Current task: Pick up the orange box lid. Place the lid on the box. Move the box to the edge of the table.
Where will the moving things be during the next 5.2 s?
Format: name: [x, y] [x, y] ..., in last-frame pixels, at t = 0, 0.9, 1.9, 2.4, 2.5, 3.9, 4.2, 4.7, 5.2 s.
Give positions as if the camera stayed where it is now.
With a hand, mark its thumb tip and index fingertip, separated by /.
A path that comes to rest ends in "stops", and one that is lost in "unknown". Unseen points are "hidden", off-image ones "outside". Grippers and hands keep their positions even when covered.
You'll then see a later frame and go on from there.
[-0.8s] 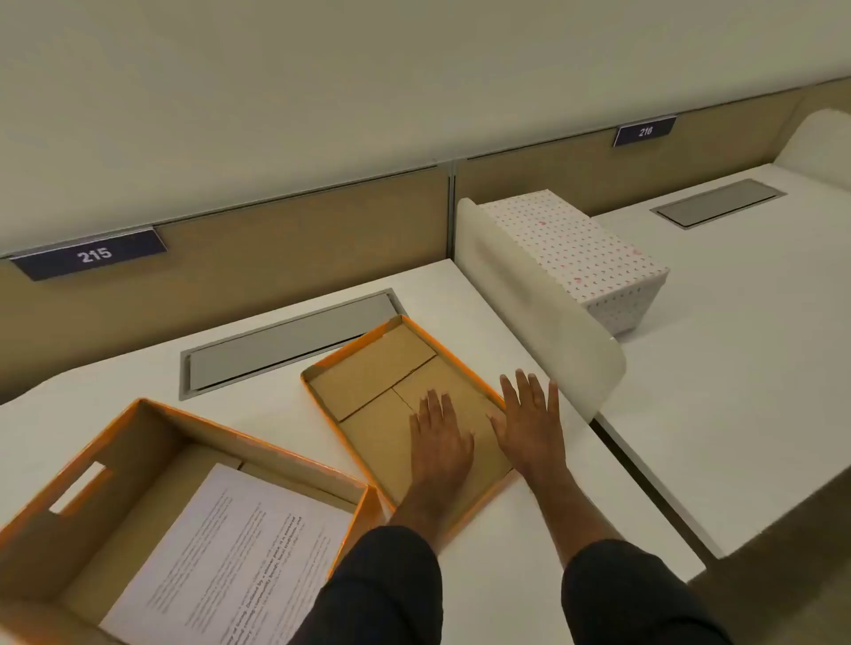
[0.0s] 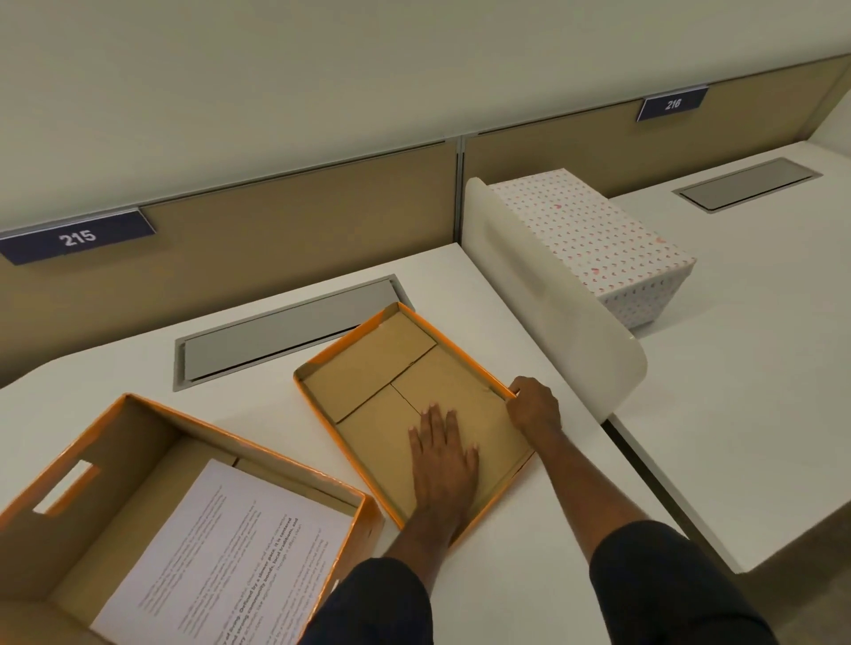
orange box lid: [415, 419] [329, 330] [128, 576] [147, 576] [144, 572] [188, 553] [193, 554] [178, 568] [187, 558]
orange cardboard box: [173, 543] [173, 543] [173, 543] [173, 543] [173, 543] [173, 543] [173, 543] [173, 543] [211, 592]
left hand: [473, 440]/[448, 408] [247, 306]/[269, 323] outside outside outside [196, 466]/[159, 430] [201, 455]/[165, 420] [155, 593]/[122, 546] outside
right hand: [518, 402]/[511, 401] [293, 446]/[292, 395] [157, 459]/[170, 426] [192, 450]/[198, 425] [199, 446]/[202, 422] [232, 533]/[249, 469] [233, 535]/[250, 469] [240, 508]/[240, 454] [193, 493]/[179, 444]

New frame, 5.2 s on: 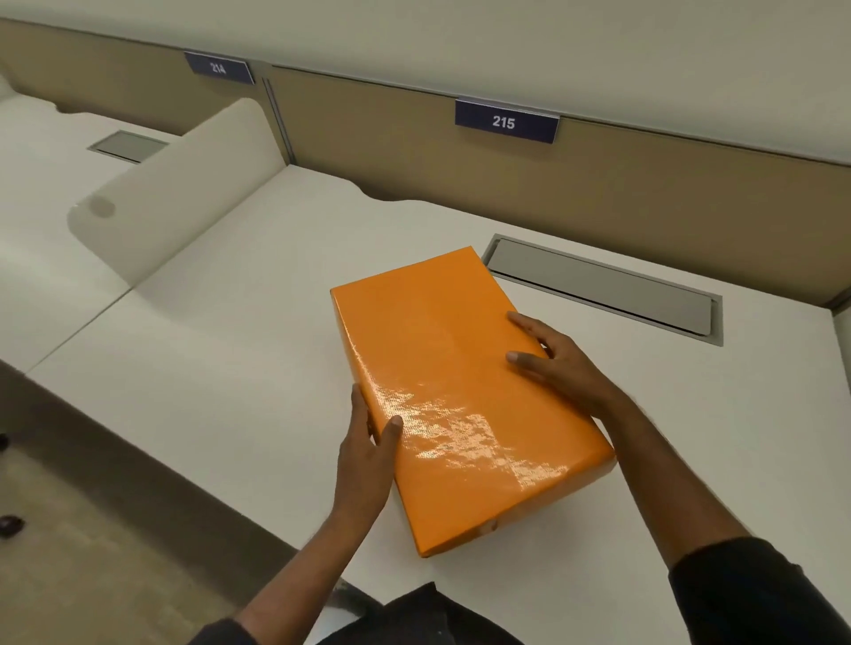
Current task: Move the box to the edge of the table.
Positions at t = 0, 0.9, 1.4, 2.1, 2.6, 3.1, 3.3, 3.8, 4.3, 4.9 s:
orange box lid: [459, 386] [279, 242] [254, 230] [250, 237] [253, 222] [244, 201] [241, 195] [231, 180] [222, 172] [213, 172]
orange cardboard box: [459, 419] [302, 295] [275, 278] [273, 285] [277, 270] [266, 248] [263, 242] [252, 228] [242, 221] [232, 220]
left hand: [399, 412]/[360, 378] [204, 230]/[219, 217] [199, 217]/[208, 204] [238, 241]/[229, 211] [250, 230]/[238, 204] [239, 206]/[229, 180] [235, 200]/[225, 174] [223, 186]/[217, 160] [208, 178]/[210, 154] [205, 165]/[206, 143]
right hand: [508, 350]/[510, 311] [327, 231]/[365, 208] [289, 227]/[325, 214] [253, 249]/[283, 219] [253, 237]/[280, 209] [242, 210]/[270, 190] [235, 201]/[265, 184] [218, 186]/[250, 171] [207, 179]/[241, 166] [223, 161]/[255, 140]

